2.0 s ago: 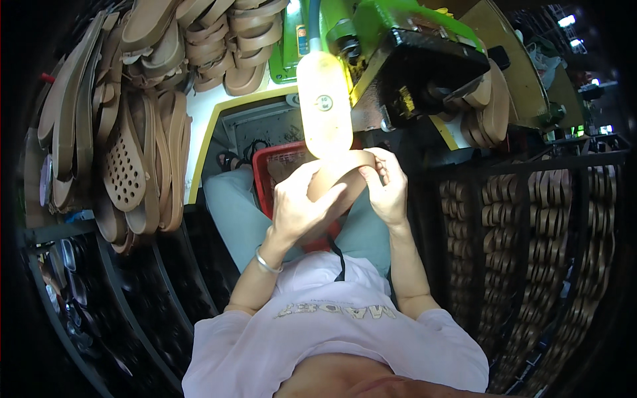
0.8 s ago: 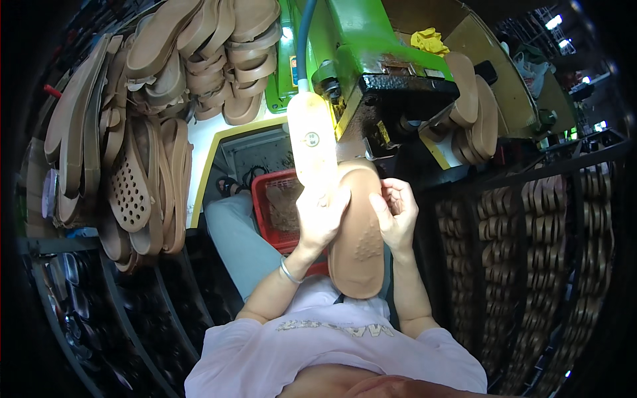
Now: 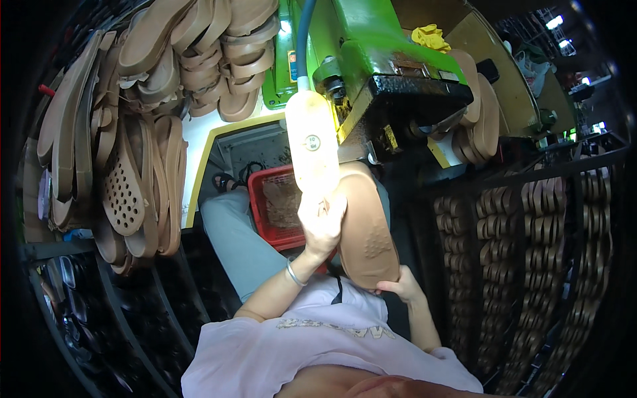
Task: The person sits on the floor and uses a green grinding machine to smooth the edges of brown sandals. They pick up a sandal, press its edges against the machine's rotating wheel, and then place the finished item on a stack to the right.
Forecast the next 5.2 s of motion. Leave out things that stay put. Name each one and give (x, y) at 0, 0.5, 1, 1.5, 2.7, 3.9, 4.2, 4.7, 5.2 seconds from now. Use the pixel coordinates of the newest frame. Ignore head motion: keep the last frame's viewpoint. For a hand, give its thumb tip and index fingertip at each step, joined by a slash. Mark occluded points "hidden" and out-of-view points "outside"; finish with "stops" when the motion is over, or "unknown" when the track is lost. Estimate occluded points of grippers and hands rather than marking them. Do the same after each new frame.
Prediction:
brown sandal sole: (364, 227) (367, 221) (378, 221) (357, 220) (523, 120) (501, 129) stops
brown sandal sole: hidden hidden hidden hidden (397, 66) (397, 66) (397, 63) (370, 127) (348, 252)
left hand: (337, 198)/(331, 187) (318, 201)/(311, 194) (338, 193)/(334, 179) (303, 207)/(294, 191) (359, 223)/(363, 216) (376, 104)/(372, 101) (388, 80)/(364, 68) (359, 169)/(343, 149) (306, 259)/(300, 221)
right hand: (379, 285)/(375, 272) (423, 256)/(417, 246) (422, 266)/(419, 254) (410, 244)/(407, 236) (516, 154)/(519, 150) (408, 193)/(405, 187) (399, 191)/(396, 186) (391, 191)/(376, 188) (389, 252)/(384, 240)

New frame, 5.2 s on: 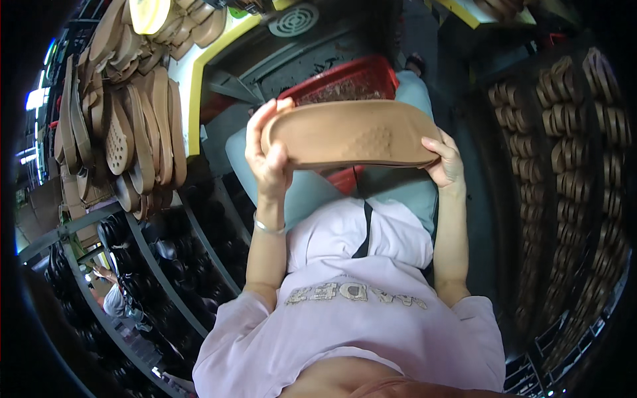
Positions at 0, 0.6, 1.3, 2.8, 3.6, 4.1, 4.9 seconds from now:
brown sandal sole: (350, 134) (362, 168) (320, 98) (309, 67) (275, 97) (333, 102) (355, 46)
left hand: (279, 145)/(272, 105) (264, 106)/(293, 95) (292, 43)/(292, 46) (247, 109)/(247, 95) (271, 162)/(273, 142) (291, 70)/(292, 57) (277, 67)/(273, 54)
right hand: (424, 138)/(417, 125) (404, 209)/(399, 185) (344, 173)/(337, 158) (395, 6)/outside (290, 33)/(295, 3) (355, 156)/(358, 135) outside

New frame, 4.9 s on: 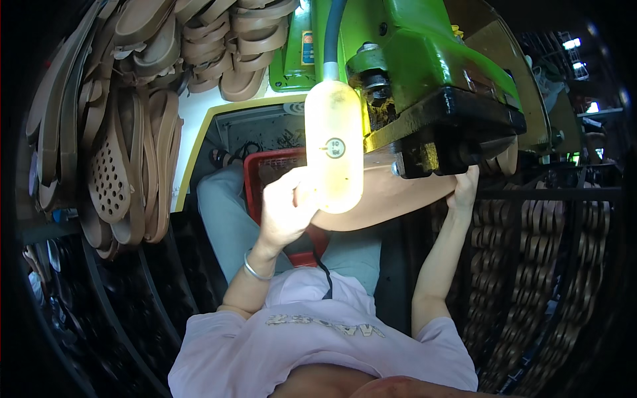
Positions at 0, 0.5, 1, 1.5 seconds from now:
brown sandal sole: (378, 194) (311, 207) (297, 215) (343, 209)
left hand: (319, 192)/(318, 176) (239, 206)/(238, 185) (238, 225)/(233, 211) (297, 187)/(293, 175)
right hand: (453, 156)/(451, 145) (398, 169)/(398, 152) (368, 182)/(371, 166) (427, 161)/(424, 153)

